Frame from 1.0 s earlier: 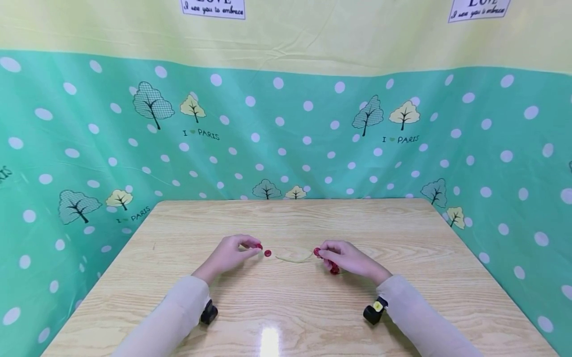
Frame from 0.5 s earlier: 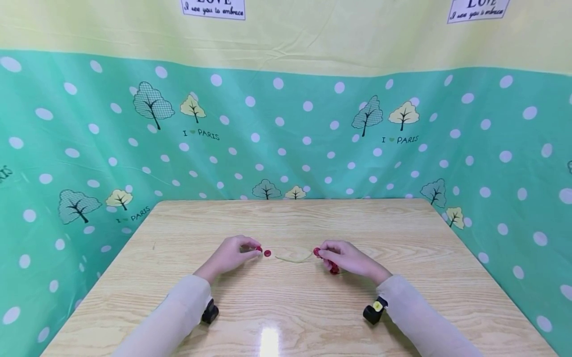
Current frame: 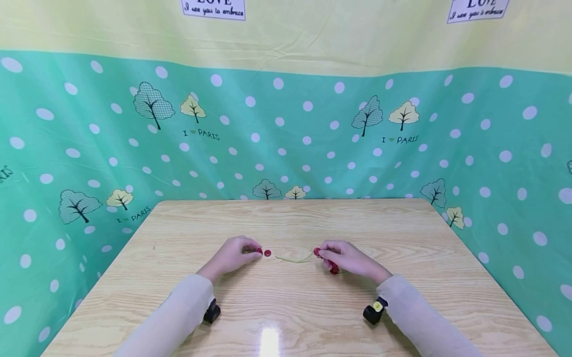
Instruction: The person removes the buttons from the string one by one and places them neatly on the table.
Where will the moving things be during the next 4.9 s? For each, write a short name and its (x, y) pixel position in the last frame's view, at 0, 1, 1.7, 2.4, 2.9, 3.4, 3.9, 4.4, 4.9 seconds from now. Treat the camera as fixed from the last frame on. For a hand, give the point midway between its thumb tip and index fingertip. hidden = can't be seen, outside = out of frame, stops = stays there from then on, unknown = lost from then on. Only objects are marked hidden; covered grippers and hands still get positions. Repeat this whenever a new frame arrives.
left hand: (257, 255) (257, 255) (257, 254) (270, 249) (282, 249) (296, 253) (307, 255) stops

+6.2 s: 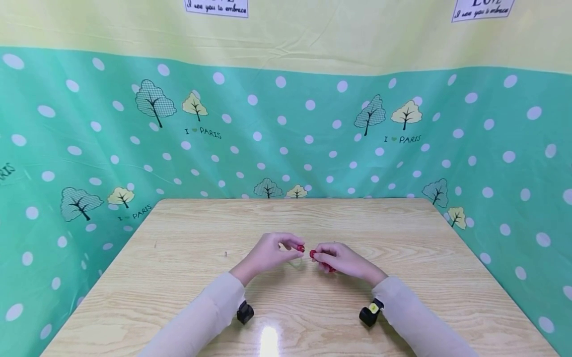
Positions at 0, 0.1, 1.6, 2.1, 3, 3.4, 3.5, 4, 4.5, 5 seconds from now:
red button: (300, 248) (298, 247) (283, 240) (277, 239) (267, 240) (264, 239) (262, 239) (259, 238) (255, 239) (253, 238)
left hand: (300, 251) (298, 251) (284, 243) (277, 242) (266, 243) (263, 243) (261, 242) (258, 242) (253, 242) (251, 241)

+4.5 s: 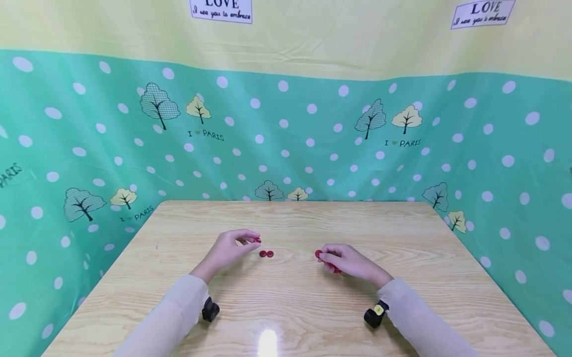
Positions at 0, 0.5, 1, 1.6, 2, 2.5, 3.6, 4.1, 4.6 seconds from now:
red button: (256, 240) (255, 239) (253, 240) (252, 241) (251, 241) (250, 241) (255, 251) stops
left hand: (254, 243) (252, 243) (250, 242) (250, 244) (250, 244) (248, 243) (253, 254) stops

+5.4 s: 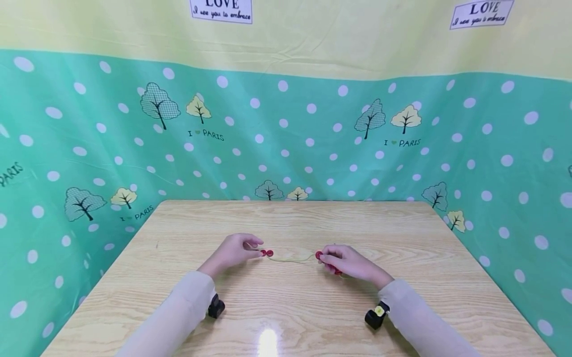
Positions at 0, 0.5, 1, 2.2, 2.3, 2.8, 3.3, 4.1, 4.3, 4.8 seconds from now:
red button: (319, 255) (317, 255) (315, 255) (310, 257) (310, 257) (309, 254) (306, 253) (304, 248) (303, 248) (298, 245)
left hand: (258, 251) (272, 251) (289, 256) (312, 260) (312, 261) (309, 260) (307, 257) (303, 253) (303, 253) (298, 249)

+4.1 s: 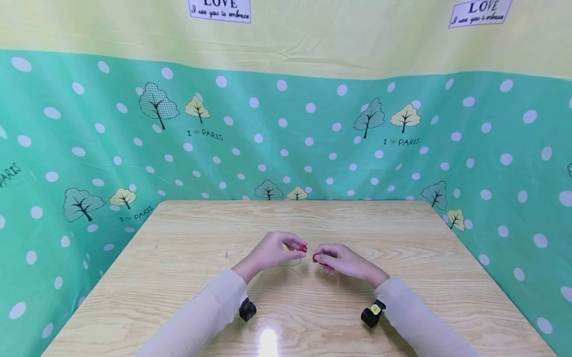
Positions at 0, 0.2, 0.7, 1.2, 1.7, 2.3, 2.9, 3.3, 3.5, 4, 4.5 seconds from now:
red button: (303, 248) (302, 248) (297, 244) (293, 239) (288, 237) (279, 236) (272, 235) (268, 236) (266, 235) (261, 235) (257, 235)
left hand: (303, 252) (302, 252) (298, 249) (292, 242) (288, 241) (279, 239) (271, 239) (267, 239) (265, 238) (261, 238) (256, 237)

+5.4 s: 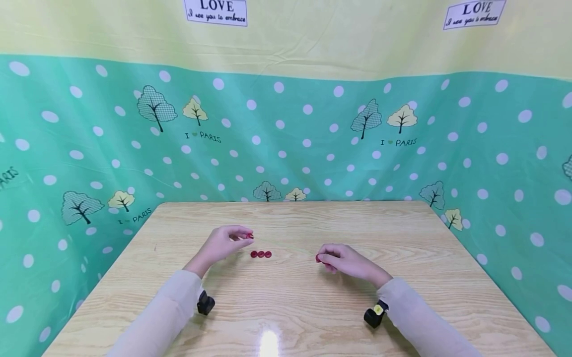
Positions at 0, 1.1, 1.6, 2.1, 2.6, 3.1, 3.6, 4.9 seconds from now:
red button: (249, 236) (245, 237) (244, 238) (244, 239) (244, 242) (245, 249) stops
left hand: (248, 238) (244, 239) (242, 240) (241, 241) (242, 245) (244, 252) stops

